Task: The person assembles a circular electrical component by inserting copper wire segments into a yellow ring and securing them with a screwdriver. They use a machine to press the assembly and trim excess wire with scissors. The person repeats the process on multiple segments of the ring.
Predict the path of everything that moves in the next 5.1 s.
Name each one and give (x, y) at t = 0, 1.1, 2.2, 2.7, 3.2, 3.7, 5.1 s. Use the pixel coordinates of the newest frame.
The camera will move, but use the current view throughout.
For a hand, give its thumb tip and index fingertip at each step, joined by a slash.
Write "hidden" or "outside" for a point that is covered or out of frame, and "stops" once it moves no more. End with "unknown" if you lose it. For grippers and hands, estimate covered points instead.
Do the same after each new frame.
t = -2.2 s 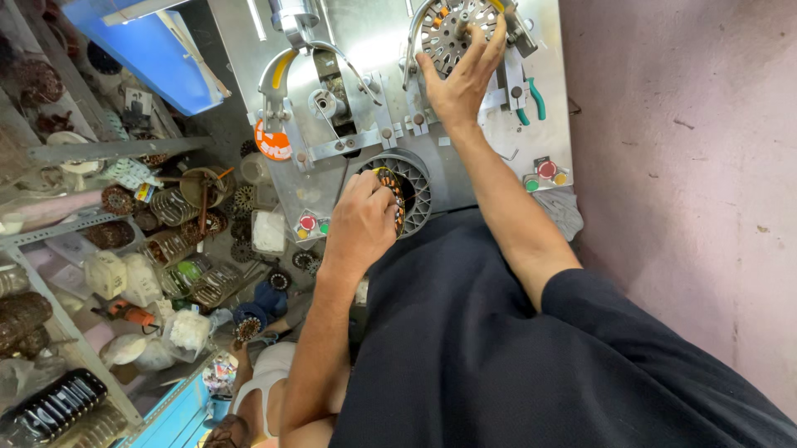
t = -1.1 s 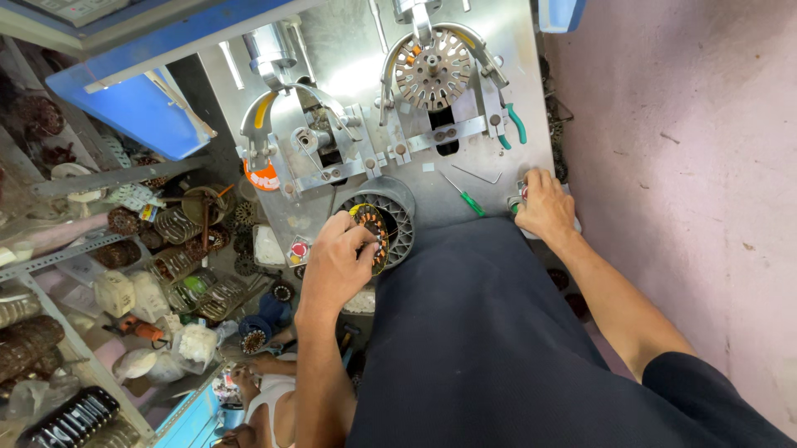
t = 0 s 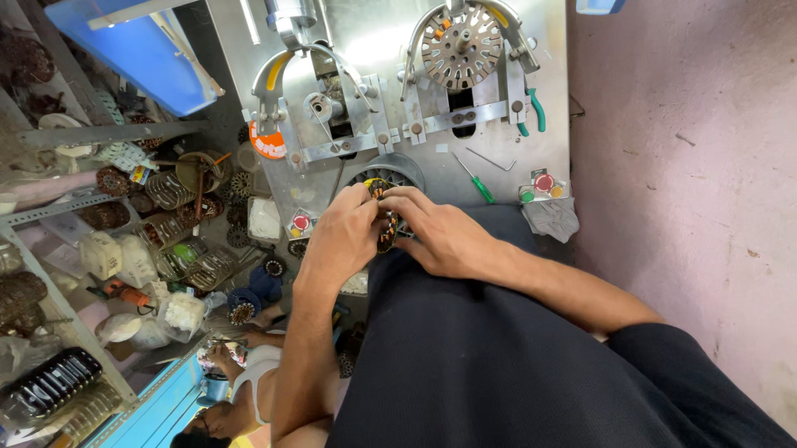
yellow-rimmed copper-wound stator with shaft: (382, 214) (365, 222) stops
left hand: (383, 222)/(376, 214) (372, 231)/(367, 224) (369, 227)/(363, 226) (367, 231)/(360, 230) (371, 231)/(364, 229) stops
right hand: (399, 245)/(385, 210) (440, 205)/(445, 195) (388, 241)/(377, 225) (383, 226)/(383, 222) (387, 223)/(389, 219) stops

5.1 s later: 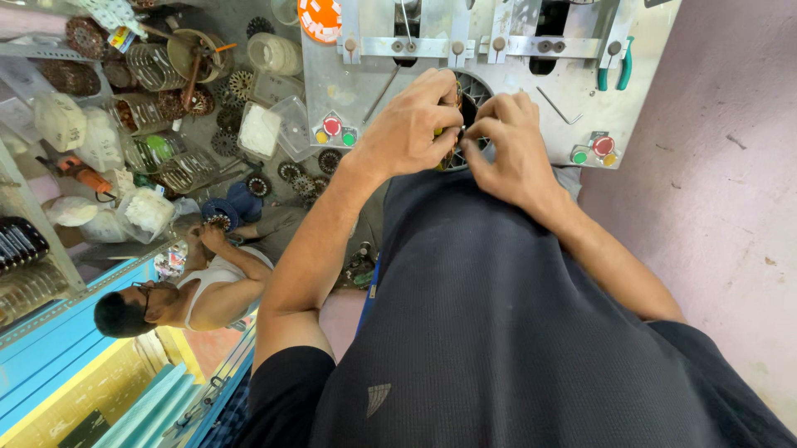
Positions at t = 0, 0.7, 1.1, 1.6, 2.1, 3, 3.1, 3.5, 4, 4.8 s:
yellow-rimmed copper-wound stator with shaft: (451, 122) (440, 142) (423, 129) (429, 116) (443, 121) (440, 114) (441, 115) (444, 114) (450, 109) (434, 118)
left hand: (455, 133)/(450, 126) (444, 133)/(448, 125) (454, 105)/(449, 93) (413, 71)/(411, 68) (408, 125)/(403, 118) (413, 131)/(416, 114) (415, 127)/(418, 112) (405, 140)/(400, 130) (312, 111)/(313, 109) (406, 113)/(406, 117)
right hand: (468, 133)/(475, 128) (479, 124)/(484, 119) (445, 142)/(447, 132) (445, 118)/(459, 102) (462, 123)/(470, 110) (430, 151)/(484, 127) (429, 151)/(483, 127) (428, 141)/(483, 118) (409, 162)/(394, 154) (467, 122)/(475, 128)

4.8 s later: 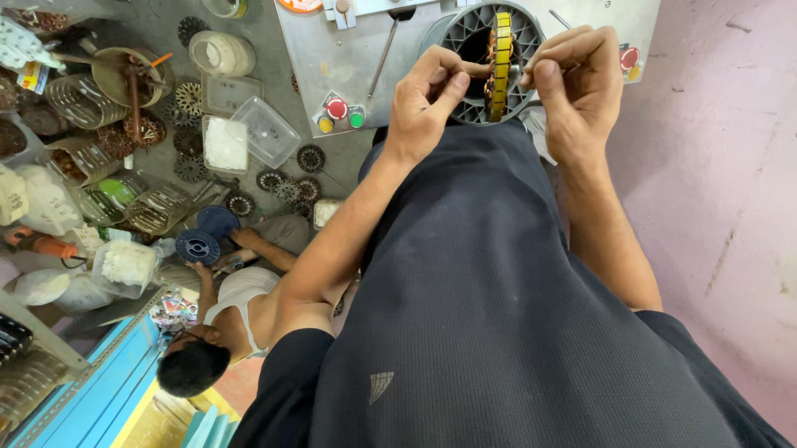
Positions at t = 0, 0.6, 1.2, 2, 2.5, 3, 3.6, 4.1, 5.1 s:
yellow-rimmed copper-wound stator with shaft: (499, 67) (501, 54) (506, 61) (487, 54) (478, 59) (480, 60) (484, 56) (483, 58) (458, 85)
left hand: (463, 70)/(464, 75) (512, 71)/(514, 60) (506, 82)/(498, 80) (494, 75)/(485, 69) (489, 79)/(483, 71) (493, 77)/(488, 70) (497, 76)/(491, 68) (494, 75)/(489, 68) (467, 47)/(468, 36)
right hand: (541, 62)/(553, 66) (559, 60)/(557, 56) (565, 39)/(576, 35) (516, 97)/(516, 69) (502, 79)/(509, 74) (505, 70)/(514, 65) (505, 70)/(513, 62) (511, 63)/(522, 62) (511, 63)/(517, 51)

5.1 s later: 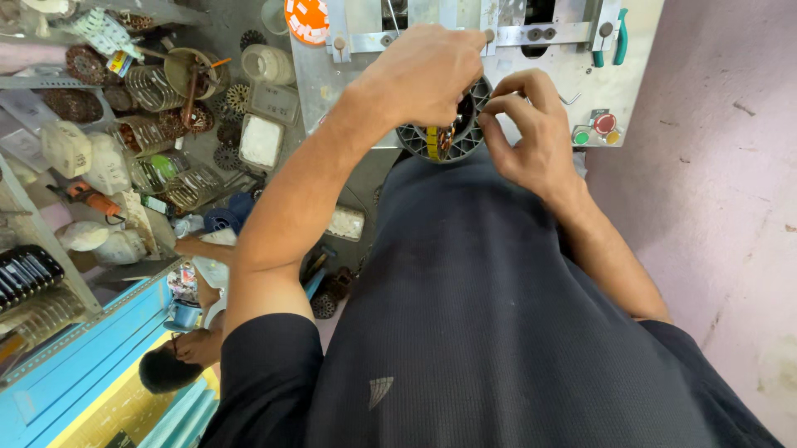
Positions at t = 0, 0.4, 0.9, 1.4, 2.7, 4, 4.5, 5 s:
yellow-rimmed copper-wound stator with shaft: (440, 128) (441, 122) (440, 127) (438, 125) (457, 112) (455, 101) stops
left hand: (452, 97)/(453, 87) (460, 81)/(456, 75) (460, 96)/(458, 97) (487, 90)/(483, 84) (521, 70)/(517, 69) (580, 99)/(573, 92) (574, 99)/(568, 92) (578, 169)/(588, 156)
right hand: (484, 117)/(489, 109) (467, 112)/(470, 99) (552, 107)/(554, 105) (608, 111)/(614, 114) (607, 114)/(632, 87) (612, 112)/(629, 89) (623, 101)/(642, 86) (552, 106)/(533, 103)

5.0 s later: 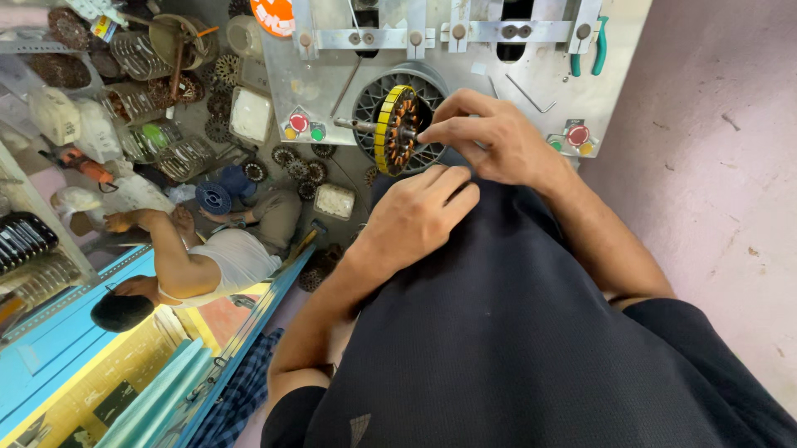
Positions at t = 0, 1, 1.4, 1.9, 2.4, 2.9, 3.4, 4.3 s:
yellow-rimmed copper-wound stator with shaft: (397, 129) (384, 124) (365, 124) (395, 102) (403, 93) (413, 88) (418, 90) (417, 28)
teal-handled cutting pliers: (590, 46) (590, 46) (590, 46) (590, 46) (590, 46) (590, 46) (624, 6) outside
green-handled screwdriver: (494, 91) (494, 91) (494, 91) (497, 89) (501, 90) (520, 86) stops
left hand: (460, 205)/(468, 194) (300, 105)/(296, 100) (305, 127)/(309, 113) (339, 104)/(346, 88) (340, 94)/(343, 86) (311, 103)/(310, 102) (336, 93)/(335, 89) (306, 214)/(301, 207)
right hand: (448, 141)/(423, 139) (408, 132)/(415, 147) (530, 81)/(524, 91) (484, 100)/(500, 97) (484, 96)/(498, 84) (599, 32)/(639, 18) (641, 11)/(655, 8) outside

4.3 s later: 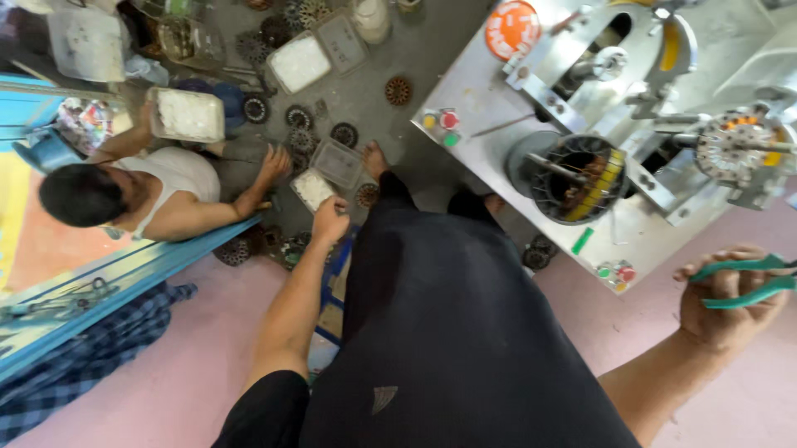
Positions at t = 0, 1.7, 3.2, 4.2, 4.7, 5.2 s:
black-handled metal scissors: hidden hidden hidden outside outside (292, 40)
left hand: (346, 206)/(345, 197) (223, 107)/(224, 106) (258, 96)/(259, 93) (286, 146)/(291, 152) (285, 84)/(277, 77) (288, 46)/(285, 29)

